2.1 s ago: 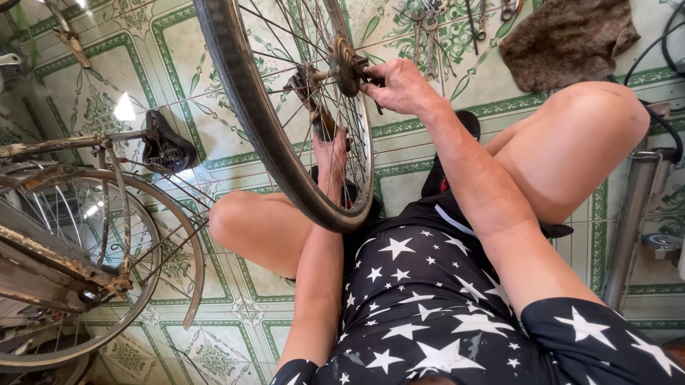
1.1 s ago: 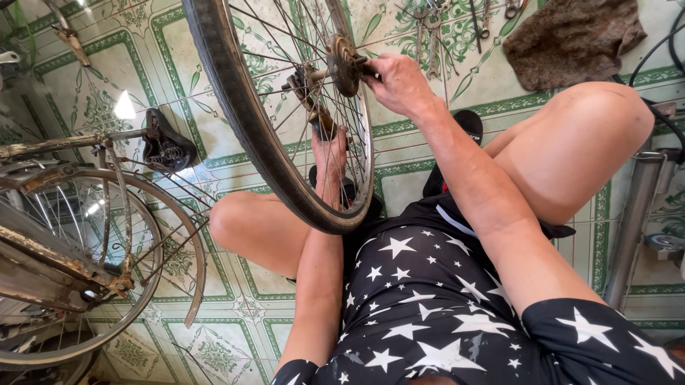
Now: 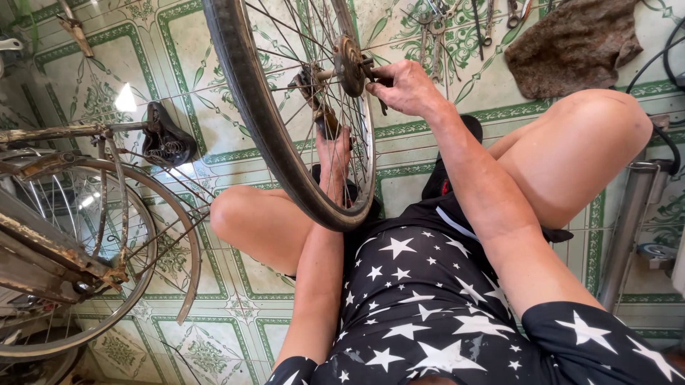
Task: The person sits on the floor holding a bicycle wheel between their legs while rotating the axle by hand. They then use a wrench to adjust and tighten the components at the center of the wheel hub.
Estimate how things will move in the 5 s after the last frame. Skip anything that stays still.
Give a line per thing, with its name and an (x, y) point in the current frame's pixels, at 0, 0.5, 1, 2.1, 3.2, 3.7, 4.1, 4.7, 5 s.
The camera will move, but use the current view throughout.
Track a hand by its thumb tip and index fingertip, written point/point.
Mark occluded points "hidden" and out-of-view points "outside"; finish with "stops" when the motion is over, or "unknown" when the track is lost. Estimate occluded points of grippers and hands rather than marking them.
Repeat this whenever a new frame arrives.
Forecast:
small dark wrench: (376, 83) (375, 85) (372, 64) (381, 80) (373, 64) (383, 79) (380, 81) (372, 63) (371, 62)
right hand: (372, 88)/(370, 72) (370, 90)/(370, 73) (372, 68)/(365, 53) (374, 89)/(373, 72) (373, 68)/(368, 55) (380, 89)/(377, 76) (370, 87)/(368, 69) (375, 66)/(367, 51) (373, 66)/(367, 51)

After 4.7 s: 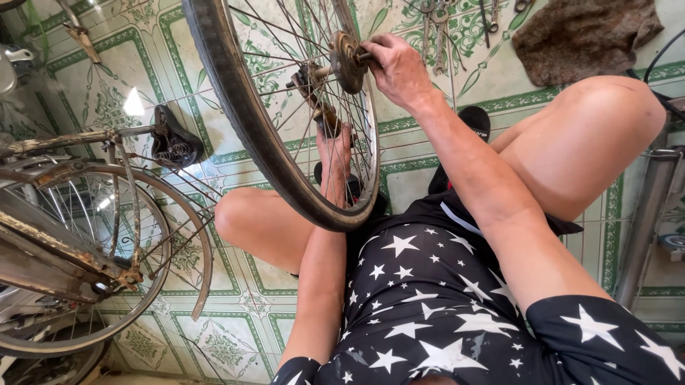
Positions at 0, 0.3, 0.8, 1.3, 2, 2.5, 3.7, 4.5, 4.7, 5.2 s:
small dark wrench: (368, 57) (368, 56) (381, 71) (375, 74) (369, 58) (381, 71) (368, 58) (374, 84) (373, 83) (370, 71)
left hand: (344, 126)/(333, 113) (347, 125)/(334, 112) (348, 126)/(336, 113) (344, 124)/(338, 121) (349, 126)/(339, 121) (347, 127)/(337, 119) (345, 126)/(334, 112) (342, 128)/(335, 122) (327, 128)/(338, 124) (349, 125)/(340, 121)
right hand: (372, 60)/(362, 44) (370, 59)/(362, 44) (379, 80)/(374, 65) (369, 80)/(366, 64) (370, 62)/(364, 46) (380, 79)/(375, 68) (370, 63)/(364, 46) (371, 89)/(368, 74) (370, 88)/(367, 73) (368, 77)/(362, 65)

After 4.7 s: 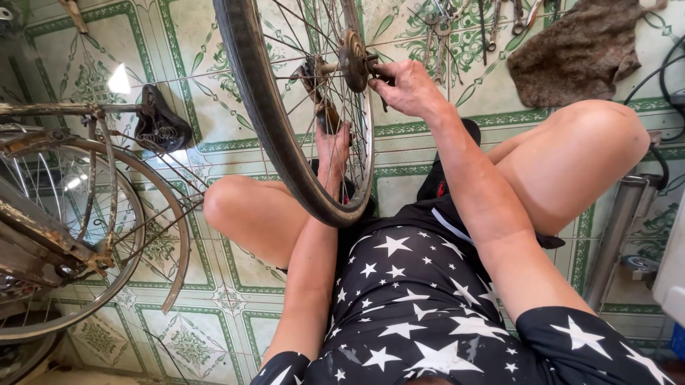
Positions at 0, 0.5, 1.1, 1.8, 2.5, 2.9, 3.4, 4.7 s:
small dark wrench: (378, 79) (376, 67) (383, 63) (383, 72) (379, 59) (389, 69) (386, 74) (382, 60)
left hand: (325, 123)/(337, 120) (349, 121)/(340, 116) stops
right hand: (375, 84)/(373, 69) (374, 73)/(369, 61) (382, 67)/(377, 53) (379, 79)/(376, 62) (376, 62)/(373, 49) (386, 76)/(383, 63) (379, 78)/(376, 65) (380, 65)/(378, 55)

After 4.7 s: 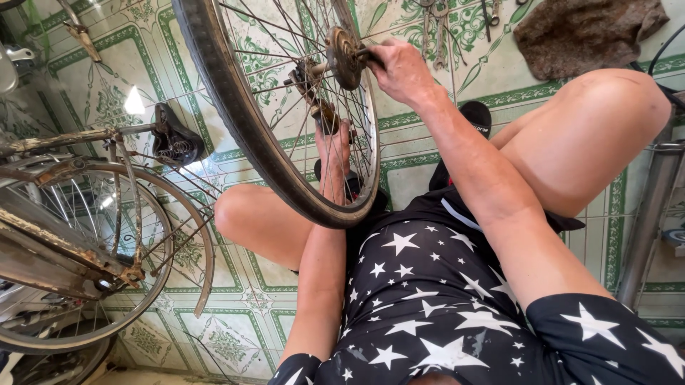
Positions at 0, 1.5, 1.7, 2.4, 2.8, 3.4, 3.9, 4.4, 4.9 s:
small dark wrench: (370, 57) (370, 68) (371, 66) (378, 68) (374, 72) (372, 72) (365, 54) (379, 66) (374, 70)
left hand: (347, 120)/(336, 109) (325, 117)/(338, 122) (324, 117)/(336, 114) (335, 116)/(336, 112) (345, 121)/(334, 109) stops
right hand: (369, 62)/(366, 52) (367, 76)/(362, 62) (367, 74)/(363, 62) (375, 76)/(372, 65) (368, 79)/(367, 64) (364, 78)/(364, 62) (365, 59)/(361, 44) (376, 73)/(373, 63) (368, 76)/(365, 61)

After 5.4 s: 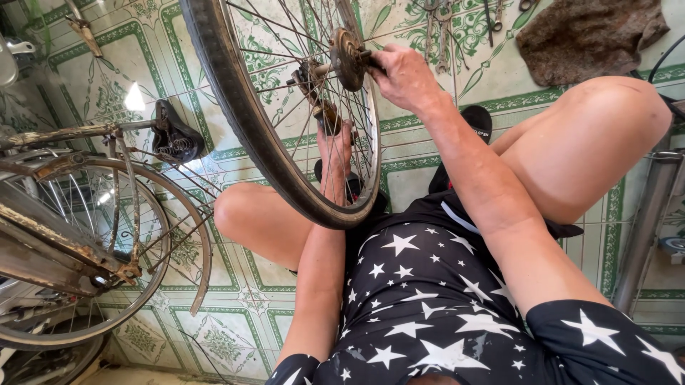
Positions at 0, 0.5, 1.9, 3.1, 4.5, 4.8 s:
left hand: (347, 123)/(335, 108) (347, 124)/(334, 109) (350, 122)/(336, 107) (345, 123)/(337, 116) (347, 124)/(334, 109) (327, 117)/(335, 113)

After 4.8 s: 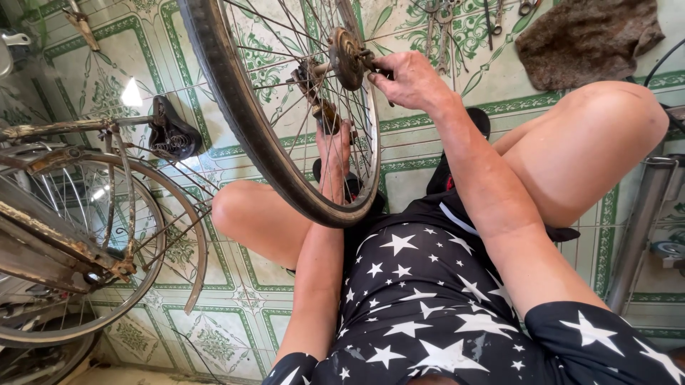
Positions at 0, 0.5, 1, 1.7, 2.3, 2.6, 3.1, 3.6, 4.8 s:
small dark wrench: (380, 72) (377, 71) (370, 58) (382, 71) (378, 73) (375, 68) (369, 56) (379, 68) (379, 63)
left hand: (328, 116)/(336, 112) (349, 122)/(335, 108) stops
right hand: (375, 77)/(371, 67) (372, 75)/(366, 63) (368, 63)/(362, 50) (377, 79)/(375, 66) (373, 78)/(368, 66) (373, 76)/(367, 62) (369, 62)/(366, 51) (379, 76)/(374, 64) (377, 69)/(377, 62)

